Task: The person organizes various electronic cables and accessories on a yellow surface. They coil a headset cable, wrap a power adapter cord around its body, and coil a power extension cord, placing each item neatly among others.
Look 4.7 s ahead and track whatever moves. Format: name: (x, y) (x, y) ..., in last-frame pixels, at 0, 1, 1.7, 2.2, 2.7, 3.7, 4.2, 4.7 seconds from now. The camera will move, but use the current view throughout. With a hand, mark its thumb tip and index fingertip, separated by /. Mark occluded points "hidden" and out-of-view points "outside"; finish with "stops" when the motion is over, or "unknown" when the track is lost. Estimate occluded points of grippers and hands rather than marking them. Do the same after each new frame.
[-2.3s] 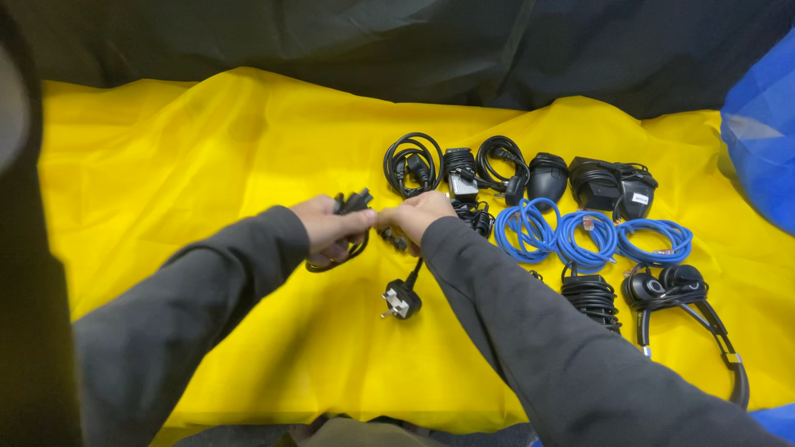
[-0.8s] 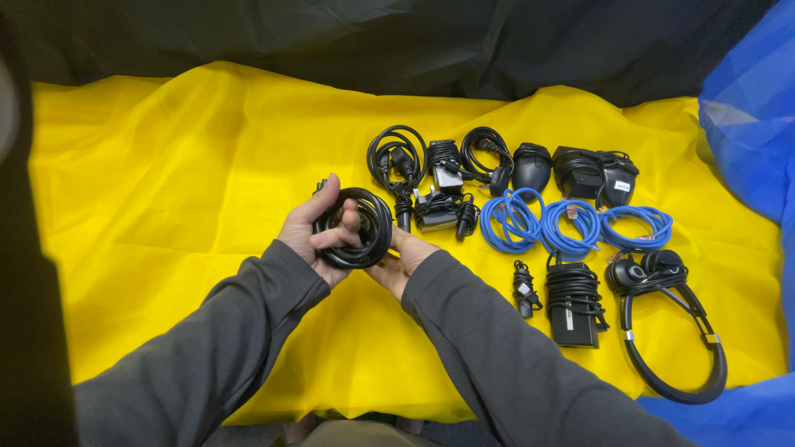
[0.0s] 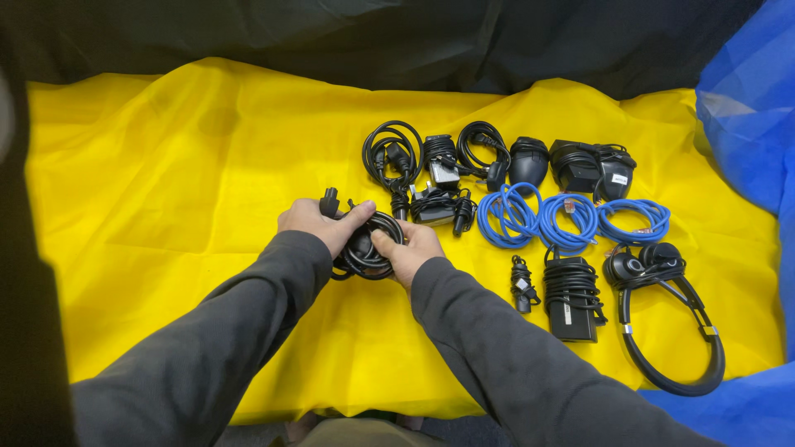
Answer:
black power cord with three-pin plug: (366, 243) (366, 236) (367, 225) (376, 247) (379, 245) (371, 247) (380, 248) (378, 232)
left hand: (373, 207)/(341, 227) (373, 216)/(360, 224) (355, 192)/(354, 201) (370, 214)/(376, 230) (388, 224)/(354, 220) (364, 207)/(374, 226) (373, 200)/(373, 222) (382, 199)/(373, 204)
right hand: (375, 232)/(370, 225) (381, 215)/(372, 221) (373, 223)/(378, 215) (382, 251)/(382, 235) (385, 245)/(395, 239) (382, 222)/(375, 227) (390, 230)/(384, 225) (390, 213)/(388, 211)

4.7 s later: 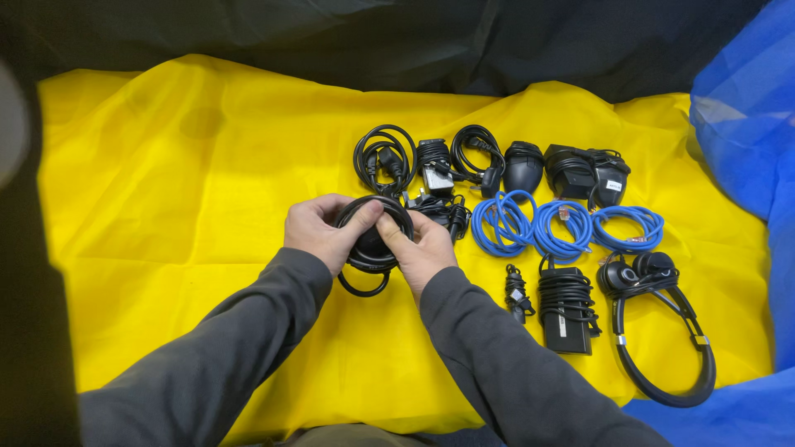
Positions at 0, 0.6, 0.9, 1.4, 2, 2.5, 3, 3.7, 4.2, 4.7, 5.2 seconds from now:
black power cord with three-pin plug: (371, 241) (376, 269) (377, 252) (386, 257) (377, 278) (376, 281) (375, 286) (374, 288) (363, 263) (371, 275) (366, 272)
left hand: (375, 208)/(366, 213) (380, 231)/(376, 250) (374, 216)/(367, 238) (385, 219)/(365, 253) (379, 239)/(356, 281) (376, 239)/(367, 274) (376, 250)/(369, 275) (367, 253)/(374, 264) (349, 232)/(357, 242) (364, 236)/(370, 252) (391, 257)/(387, 254)
right hand: (383, 221)/(381, 219) (386, 248)/(383, 247) (386, 219)/(380, 228) (397, 219)/(402, 232) (390, 241)/(395, 257) (390, 242)/(388, 261) (394, 250)/(388, 267) (395, 251)/(387, 247) (374, 245)/(356, 268) (379, 260)/(367, 274) (369, 264)/(370, 269)

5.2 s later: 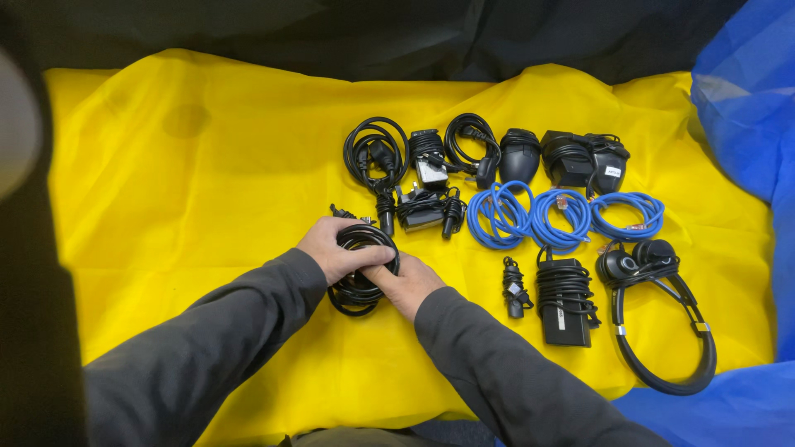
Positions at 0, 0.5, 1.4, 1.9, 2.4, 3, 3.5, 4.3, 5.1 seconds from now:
black power cord with three-pin plug: (361, 269) (368, 265) (376, 265) (362, 253) (364, 250) (399, 253) (435, 273) (456, 284) (445, 286)
left hand: (386, 254)/(382, 250) (389, 224)/(380, 244) (395, 217)/(390, 237) (370, 209)/(363, 229) (359, 192)/(371, 210) (380, 217)/(381, 244) (418, 239)/(414, 263) (450, 253)/(437, 242) (437, 272)/(432, 247)
right hand: (364, 261)/(366, 265) (367, 261)/(369, 256) (394, 234)/(385, 243) (378, 217)/(365, 232) (386, 216)/(368, 218) (427, 230)/(414, 231) (456, 243)/(465, 250) (484, 255)/(489, 240) (462, 257)/(462, 238)

